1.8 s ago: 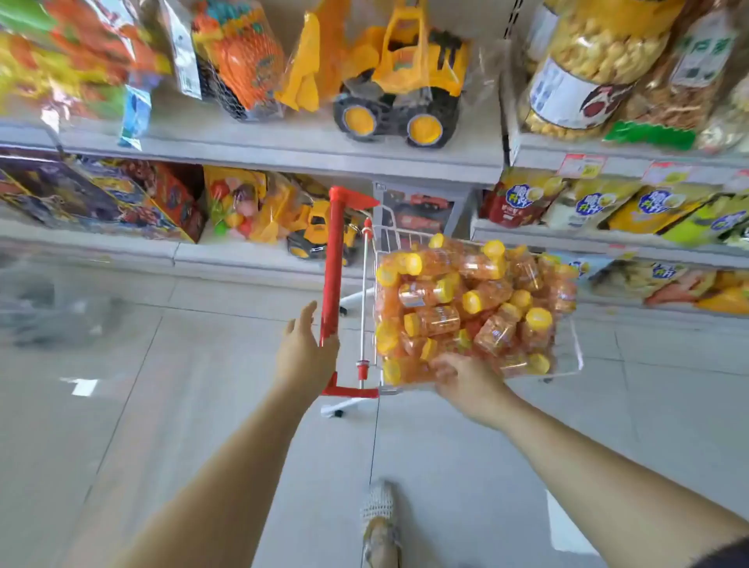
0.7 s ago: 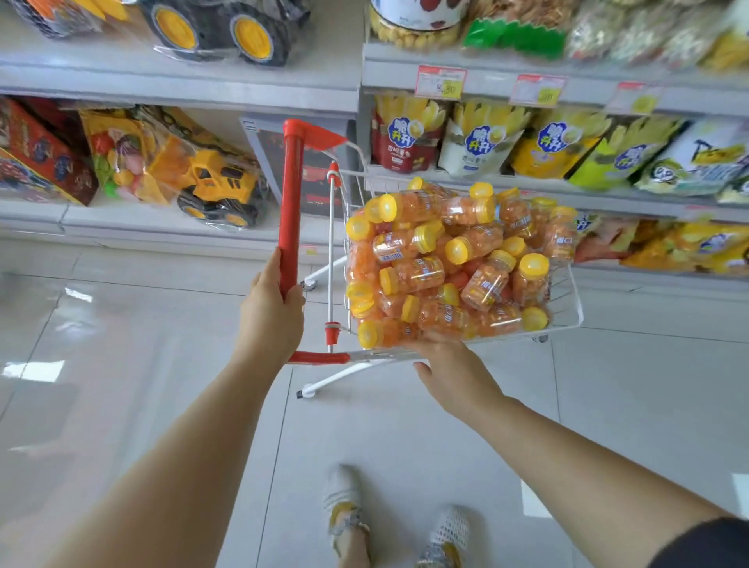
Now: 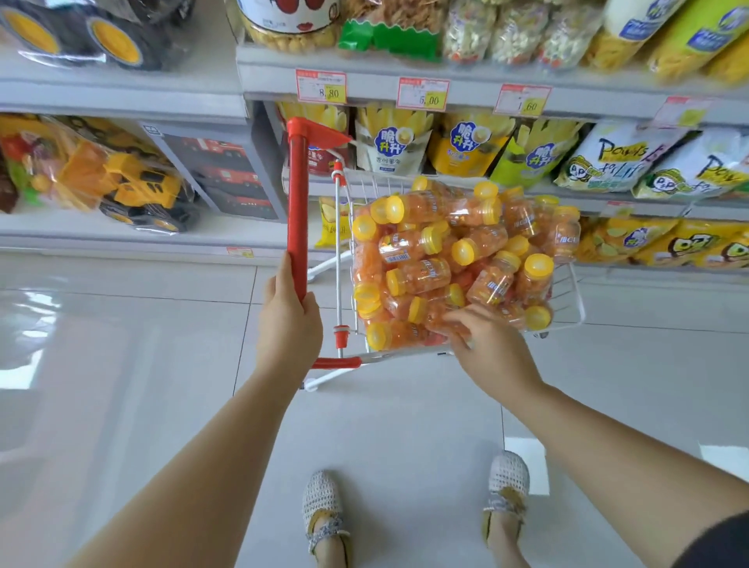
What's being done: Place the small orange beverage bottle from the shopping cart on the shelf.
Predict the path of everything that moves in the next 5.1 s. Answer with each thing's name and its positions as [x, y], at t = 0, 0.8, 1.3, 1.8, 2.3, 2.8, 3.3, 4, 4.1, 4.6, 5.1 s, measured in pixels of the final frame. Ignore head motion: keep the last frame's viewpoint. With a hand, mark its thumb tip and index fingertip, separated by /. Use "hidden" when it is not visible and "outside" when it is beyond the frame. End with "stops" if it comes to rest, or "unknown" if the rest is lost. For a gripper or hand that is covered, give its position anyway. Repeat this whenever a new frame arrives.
small shopping cart with red handle: [439, 260] [540, 256] stops
small orange bottle with yellow cap: [438, 310] [561, 305] [681, 236] outside outside outside outside outside outside outside outside
small orange bottle with yellow cap: [396, 335] [396, 335] [404, 339] [595, 194] outside outside outside outside outside outside outside
left hand: [302, 294]/[284, 252] [495, 341]/[494, 318] [539, 330]/[514, 301] outside unknown
right hand: [450, 339]/[442, 325] [550, 327]/[548, 290] [663, 264]/[661, 239] outside outside outside outside outside outside outside outside

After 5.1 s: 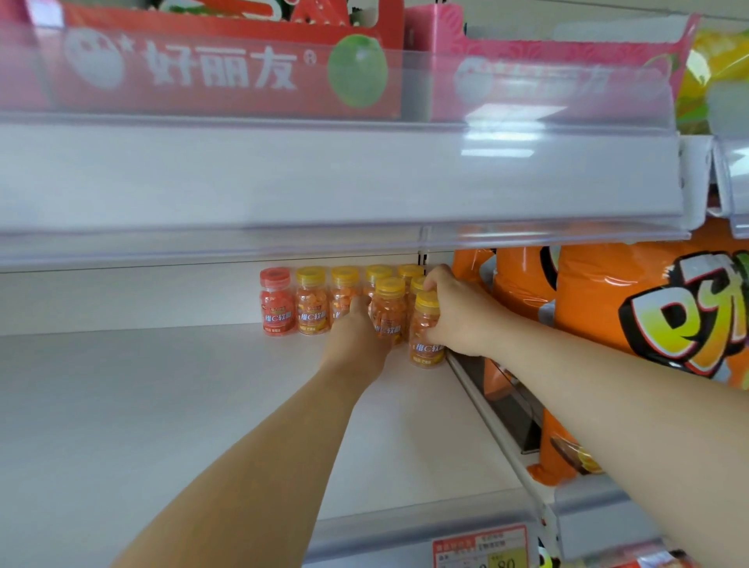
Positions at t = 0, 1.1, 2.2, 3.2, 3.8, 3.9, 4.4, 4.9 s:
small orange bottle with yellow cap: hidden hidden hidden outside outside outside [405, 451] [438, 363]
left hand: [390, 337]/[370, 303] [394, 343]/[369, 297] [396, 359]/[376, 310] outside outside outside [392, 539]/[366, 429] [347, 473]/[345, 444]
right hand: [426, 338]/[424, 288] [423, 285]/[412, 290] [407, 347]/[414, 278] outside outside outside [396, 414]/[409, 361] [440, 355]/[428, 315]

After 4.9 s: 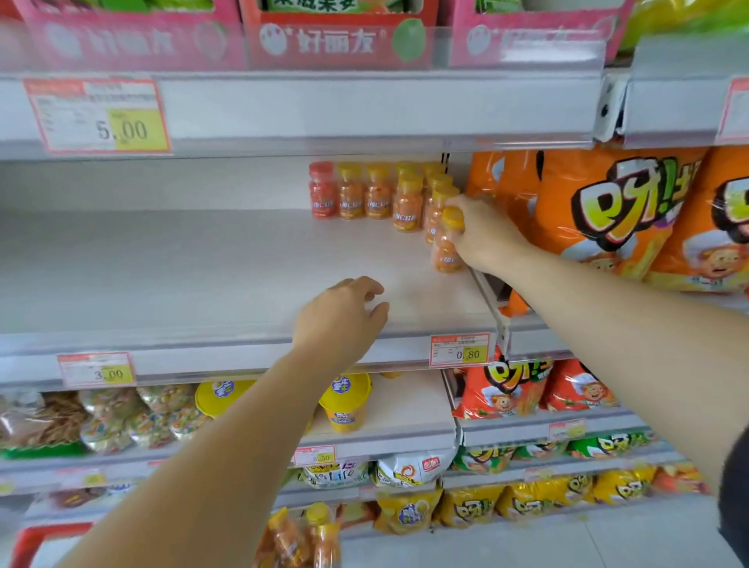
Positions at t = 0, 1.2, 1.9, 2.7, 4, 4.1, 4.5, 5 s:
small orange bottle with yellow cap: [328, 547] [328, 547] [339, 551] [372, 404] [460, 254] stops
left hand: [381, 301]/[379, 287] [257, 477]/[272, 467] outside [354, 427]/[358, 384] [364, 335]/[378, 311] [365, 335]/[378, 310] [335, 385]/[359, 371] outside
right hand: [451, 235]/[444, 205] [339, 495]/[333, 492] [323, 544]/[345, 539] [355, 426]/[365, 372] [447, 252]/[465, 233] [446, 252]/[470, 222] [409, 377]/[402, 362] outside

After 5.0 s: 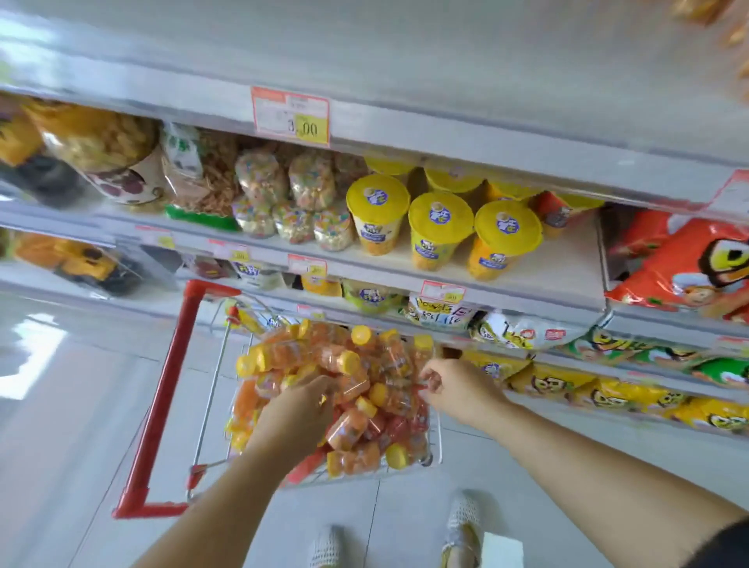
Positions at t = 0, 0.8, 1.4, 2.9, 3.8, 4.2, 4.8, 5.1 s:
small orange bottle with yellow cap: [394, 399] [398, 396] [628, 234] outside outside outside outside outside
left hand: [333, 397]/[344, 385] [327, 425]/[337, 412] [612, 303]/[627, 215] outside outside outside outside outside
right hand: [421, 394]/[420, 384] [396, 411]/[408, 385] [594, 251]/[609, 215] outside outside outside outside outside

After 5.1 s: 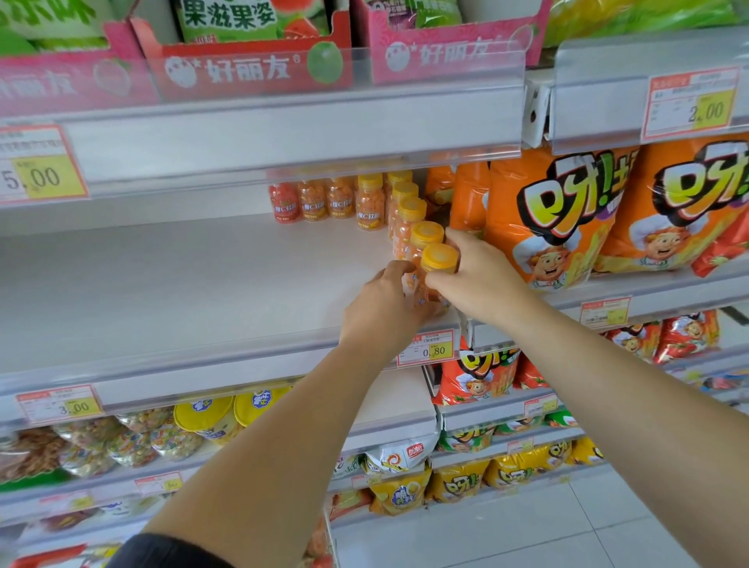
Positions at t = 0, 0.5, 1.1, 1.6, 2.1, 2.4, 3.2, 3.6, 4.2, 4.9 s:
small orange bottle with yellow cap: outside outside outside outside outside outside [262, 508] [309, 305] [355, 246] [362, 223]
small orange bottle with yellow cap: hidden hidden hidden outside outside outside outside [248, 321] [314, 288] [323, 268]
left hand: [440, 298]/[415, 266] [431, 295]/[413, 262] [257, 528]/[263, 505] outside outside outside outside/[203, 559] [245, 311]/[250, 275] [306, 273]/[325, 246] [339, 290]/[314, 252]
right hand: [425, 275]/[423, 257] [418, 273]/[421, 245] [288, 510]/[279, 499] outside outside outside/[264, 532] [278, 506]/[281, 462] [317, 309]/[323, 266] [372, 233]/[357, 215] [372, 221]/[358, 199]

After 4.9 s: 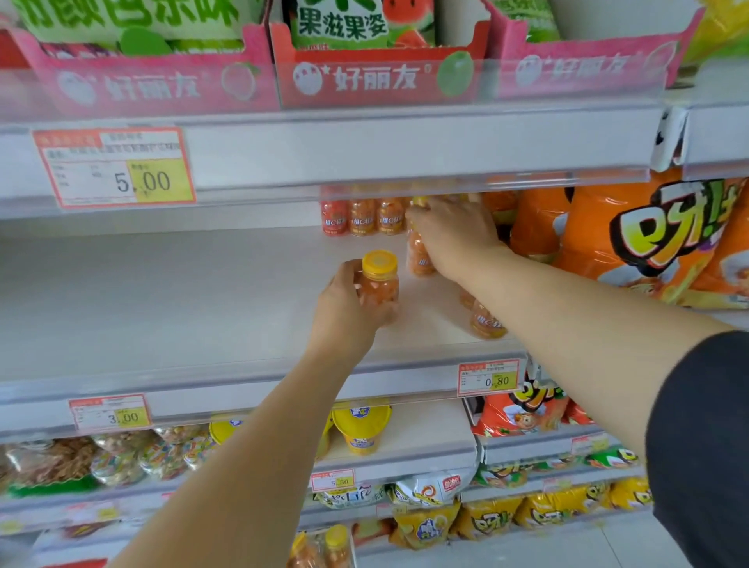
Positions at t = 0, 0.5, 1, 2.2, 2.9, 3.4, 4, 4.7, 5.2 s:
small orange bottle with yellow cap: [421, 240] [432, 225] [432, 225] [432, 225] [432, 225] hidden hidden hidden hidden
small orange bottle with yellow cap: [378, 285] [374, 283] [374, 283] [427, 250] [437, 251] stops
small orange bottle with yellow cap: hidden hidden hidden hidden hidden hidden outside outside [319, 511]
small orange bottle with yellow cap: outside outside outside outside outside outside outside outside [205, 542]
left hand: [396, 308]/[370, 268] [386, 308]/[363, 269] [386, 308]/[364, 269] [435, 275]/[411, 246] [429, 276]/[401, 250] outside outside outside [222, 543]/[226, 461]
right hand: [430, 238]/[415, 216] [422, 297]/[404, 273] [420, 296]/[407, 269] [464, 359]/[433, 356] [462, 363]/[431, 351] outside outside outside/[271, 565] [328, 494]/[348, 452]

